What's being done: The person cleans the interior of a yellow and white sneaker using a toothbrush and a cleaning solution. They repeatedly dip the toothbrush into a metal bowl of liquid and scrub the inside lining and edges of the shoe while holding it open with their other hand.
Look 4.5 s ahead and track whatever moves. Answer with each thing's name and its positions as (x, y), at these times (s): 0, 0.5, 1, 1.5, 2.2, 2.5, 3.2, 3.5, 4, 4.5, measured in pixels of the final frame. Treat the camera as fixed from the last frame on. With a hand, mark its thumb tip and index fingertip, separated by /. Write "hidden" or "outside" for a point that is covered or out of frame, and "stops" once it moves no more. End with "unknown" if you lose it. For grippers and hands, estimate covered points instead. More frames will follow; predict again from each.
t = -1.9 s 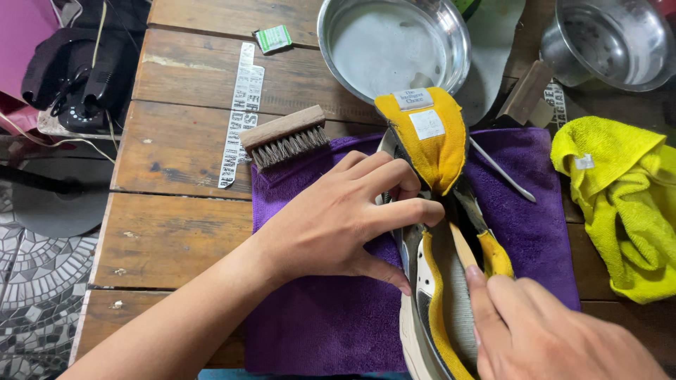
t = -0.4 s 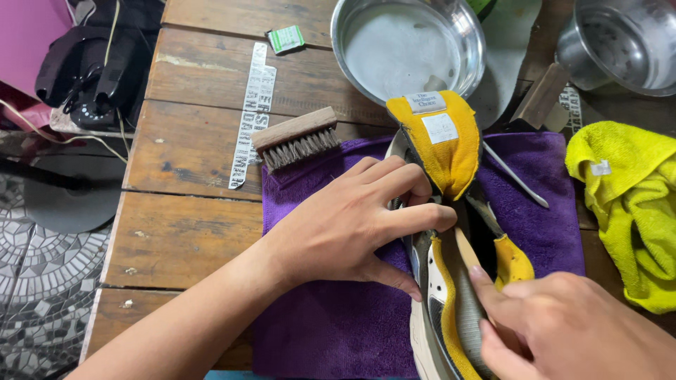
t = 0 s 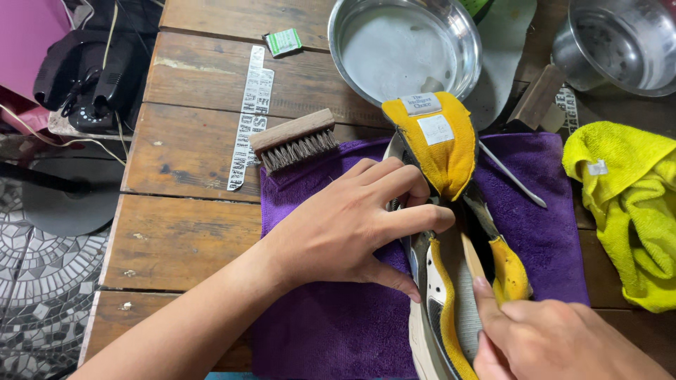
wooden toothbrush: (474, 268) (477, 265) (459, 282) (453, 236) (452, 262) (454, 269) (461, 256) (458, 258) (463, 263) (462, 276)
right hand: (486, 347)/(472, 280) (488, 337)/(472, 298) (474, 352)/(452, 290) (469, 309)/(481, 310) (468, 319)/(478, 318) (485, 319)/(458, 270) (482, 313)/(481, 251) (478, 315)/(471, 263) (477, 338)/(474, 331) (495, 338)/(475, 288)

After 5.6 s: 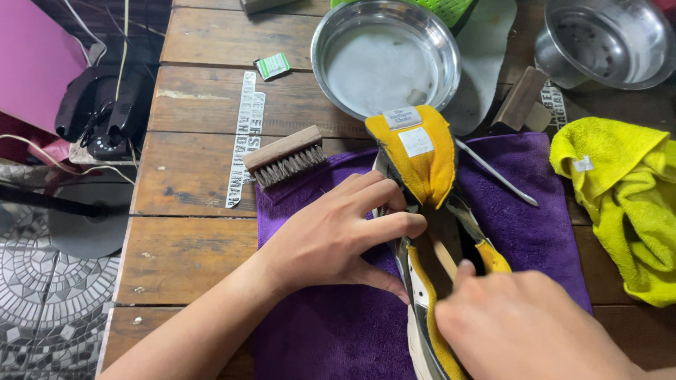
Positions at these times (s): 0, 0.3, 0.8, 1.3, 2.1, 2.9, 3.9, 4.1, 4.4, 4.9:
yellow and white sneaker: (440, 249) (446, 252) (443, 249) (438, 252) (441, 256) (439, 254) (452, 260) (454, 261) (456, 255) (441, 230)
wooden toothbrush: (449, 266) (450, 280) (451, 289) (437, 260) (465, 273) (454, 255) (575, 105) (603, 71) hidden hidden
left hand: (411, 300)/(421, 228) (414, 306)/(427, 234) (410, 306)/(424, 231) (408, 302)/(418, 230) (407, 307)/(420, 234) (410, 306)/(423, 234) (417, 301)/(425, 242) (421, 302)/(430, 245) (419, 241)/(428, 252) (405, 224)/(413, 239)
right hand: (471, 314)/(463, 278) (484, 341)/(461, 294) (480, 352)/(470, 293) (466, 313)/(449, 261) (482, 347)/(488, 337) (480, 323)/(478, 317) unknown

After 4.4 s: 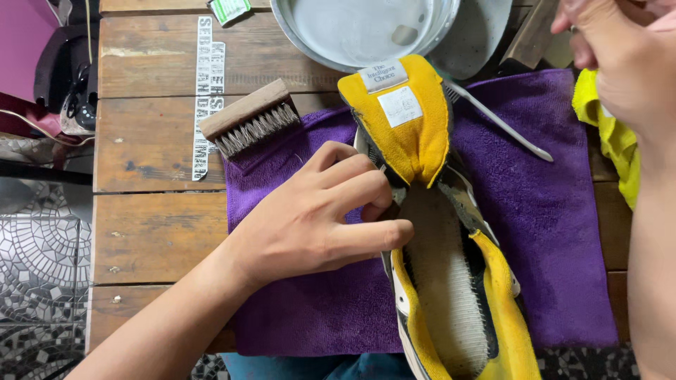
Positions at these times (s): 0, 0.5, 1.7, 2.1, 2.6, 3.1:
yellow and white sneaker: (435, 230) (418, 202) (378, 180) (375, 179) (382, 185) (387, 184)
wooden toothbrush: hidden hidden (476, 22) (478, 18) (491, 14) (521, 7)
left hand: (393, 215)/(404, 227) (375, 196)/(385, 213) (345, 211)/(344, 209) (344, 210)/(342, 200) (357, 217)/(359, 204) (354, 225)/(357, 193)
right hand: outside/(566, 31) (591, 31)/(595, 60) (497, 25)/(490, 14) (504, 16)/(500, 14) (519, 7)/(513, 15) (550, 11)/(543, 2)

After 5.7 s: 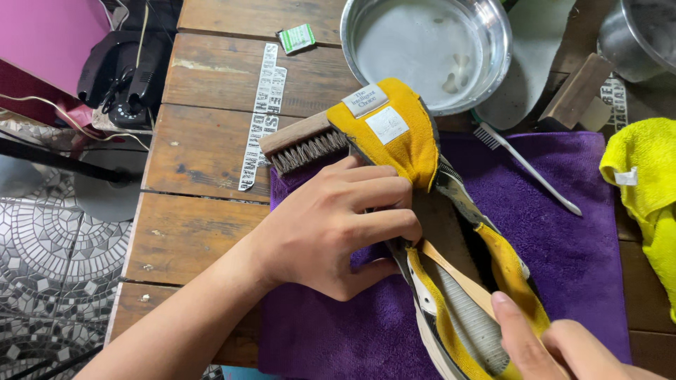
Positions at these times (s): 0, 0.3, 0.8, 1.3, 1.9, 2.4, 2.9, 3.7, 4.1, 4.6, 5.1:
wooden toothbrush: hidden (458, 279) (448, 268) (443, 255) (465, 247) (459, 252) (465, 253) (477, 254) (481, 256) (481, 269) (476, 254)
left hand: (402, 260)/(406, 240) (405, 259)/(407, 242) (401, 266)/(406, 241) (404, 260)/(409, 241) (412, 269)/(419, 246) (415, 270)/(409, 250) (406, 266)/(411, 249) (395, 267)/(409, 250) stops

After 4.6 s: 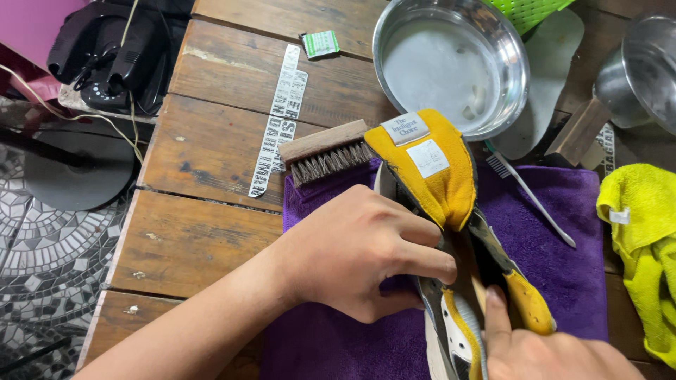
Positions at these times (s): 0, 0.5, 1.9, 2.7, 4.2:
wooden toothbrush: (480, 293) (477, 279) (475, 303) (449, 273) (459, 293)
left hand: (420, 295)/(440, 282) (417, 291)/(440, 279) (424, 296)/(441, 283) (428, 291)/(419, 280) (426, 303)/(434, 283)
right hand: (507, 355)/(488, 284) (504, 348)/(489, 275) (518, 374)/(490, 299) (502, 343)/(464, 270) (503, 361)/(472, 286)

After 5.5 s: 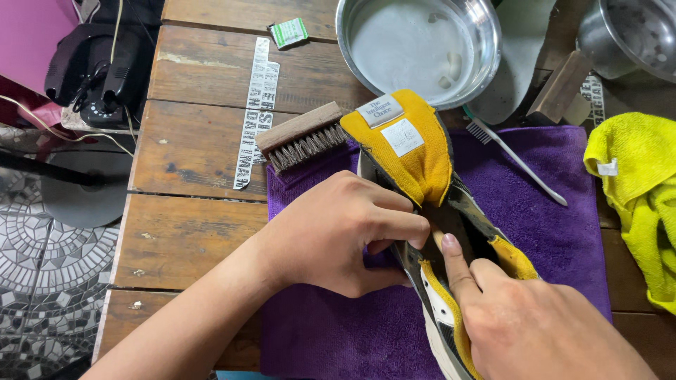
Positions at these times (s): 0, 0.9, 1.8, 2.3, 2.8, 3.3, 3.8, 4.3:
yellow and white sneaker: (446, 234) (451, 233) (449, 234) (451, 235) (456, 235) (453, 235) (459, 239) (458, 238)
wooden toothbrush: (439, 241) (433, 253) (444, 238) (429, 236) stops
left hand: (411, 277)/(407, 254) (412, 274)/(407, 255) (414, 274)/(405, 257) (426, 275)/(412, 259) (430, 272)/(417, 259) (428, 277)/(417, 260) stops
right hand: (480, 314)/(451, 235) (485, 323)/(444, 252) (477, 313)/(447, 235) (447, 301)/(433, 233) (440, 301)/(432, 236) stops

